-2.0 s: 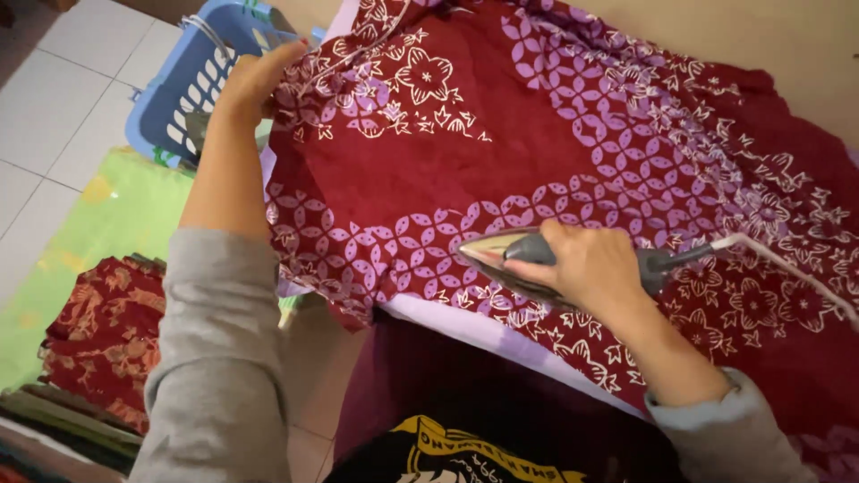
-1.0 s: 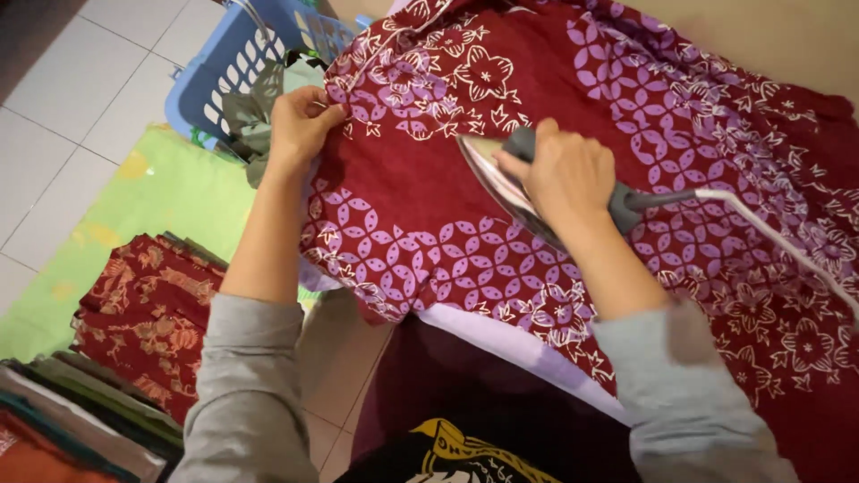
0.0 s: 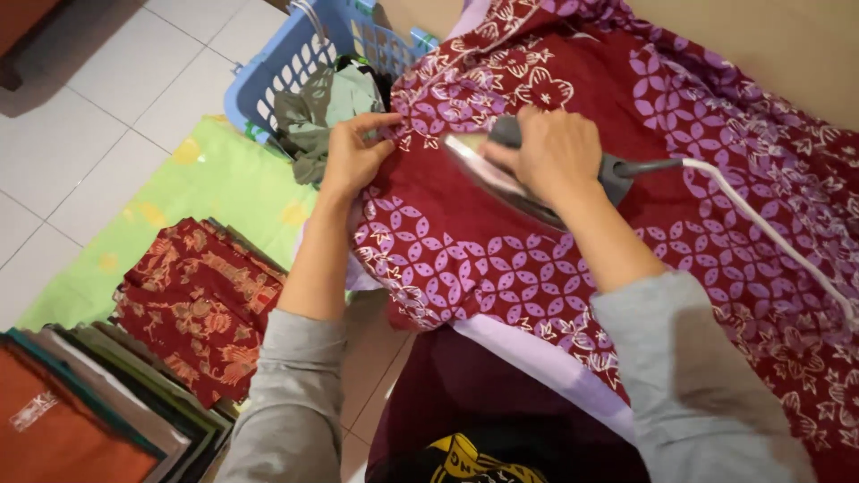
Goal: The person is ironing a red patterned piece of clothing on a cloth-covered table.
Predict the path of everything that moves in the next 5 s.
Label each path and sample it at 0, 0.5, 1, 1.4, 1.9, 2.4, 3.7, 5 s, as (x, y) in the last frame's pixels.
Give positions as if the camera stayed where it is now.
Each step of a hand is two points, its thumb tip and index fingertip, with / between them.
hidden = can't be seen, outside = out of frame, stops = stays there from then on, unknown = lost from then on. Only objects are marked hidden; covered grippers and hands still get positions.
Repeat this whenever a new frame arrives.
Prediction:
grey corded iron: (534, 174) (485, 161) (456, 172) (436, 181) (448, 195) (515, 183) (588, 218) (640, 357)
red and purple patterned garment: (631, 221) (626, 220) (611, 214) (613, 209) (604, 214) (617, 218) (632, 256) (654, 257)
left hand: (392, 143)/(400, 113) (387, 165)/(368, 111) (358, 222)/(334, 192) (352, 222)/(328, 201) (345, 221)/(318, 201) (392, 224)/(396, 229) (599, 361)/(597, 355) (533, 349)/(530, 350)
right hand: (479, 153)/(528, 139) (430, 146)/(477, 127) (404, 168)/(442, 142) (378, 181)/(421, 159) (392, 200)/(434, 171) (470, 170)/(506, 158) (533, 186)/(587, 184) (612, 330)/(661, 329)

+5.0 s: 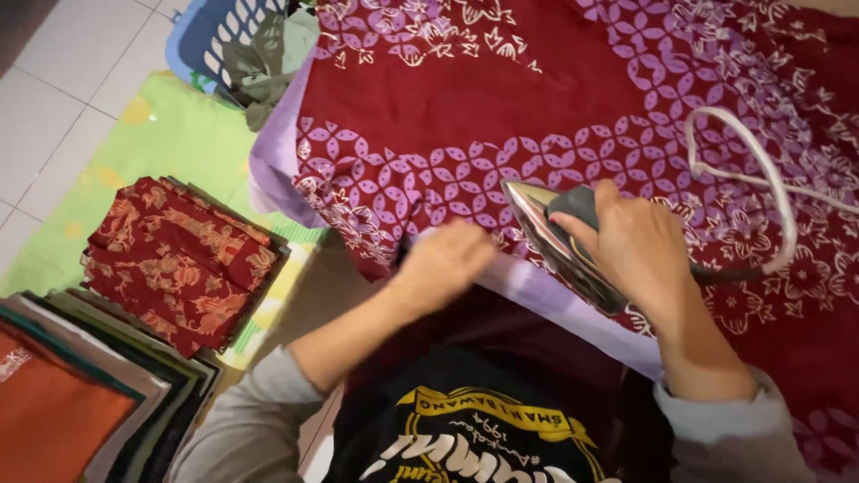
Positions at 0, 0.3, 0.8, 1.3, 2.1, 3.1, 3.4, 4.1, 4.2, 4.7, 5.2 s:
grey corded iron: (588, 244) (501, 207) (483, 192) (514, 234) (455, 135) (496, 123) (516, 238) (652, 202) (692, 163) (759, 250) (707, 218)
red and purple patterned garment: (597, 141) (581, 137) (579, 135) (570, 125) (555, 117) (572, 116) (582, 132) (622, 130) stops
left hand: (488, 252)/(486, 254) (428, 231)/(428, 230) (403, 236)/(407, 231) (405, 236)/(398, 224) (289, 117)/(288, 136) (289, 111)/(287, 129) (319, 128)/(285, 100) (529, 135)/(516, 80) (539, 147)/(534, 86) (534, 253)/(536, 218) (497, 218)/(491, 217)
right hand: (560, 220)/(607, 216) (462, 185)/(509, 172) (435, 175)/(481, 159) (459, 247)/(505, 214) (404, 134)/(455, 105) (451, 120)/(498, 96) (464, 245)/(510, 223) (597, 186)/(654, 188) (653, 129)/(697, 136) (735, 201)/(784, 229) (660, 184)/(717, 187)

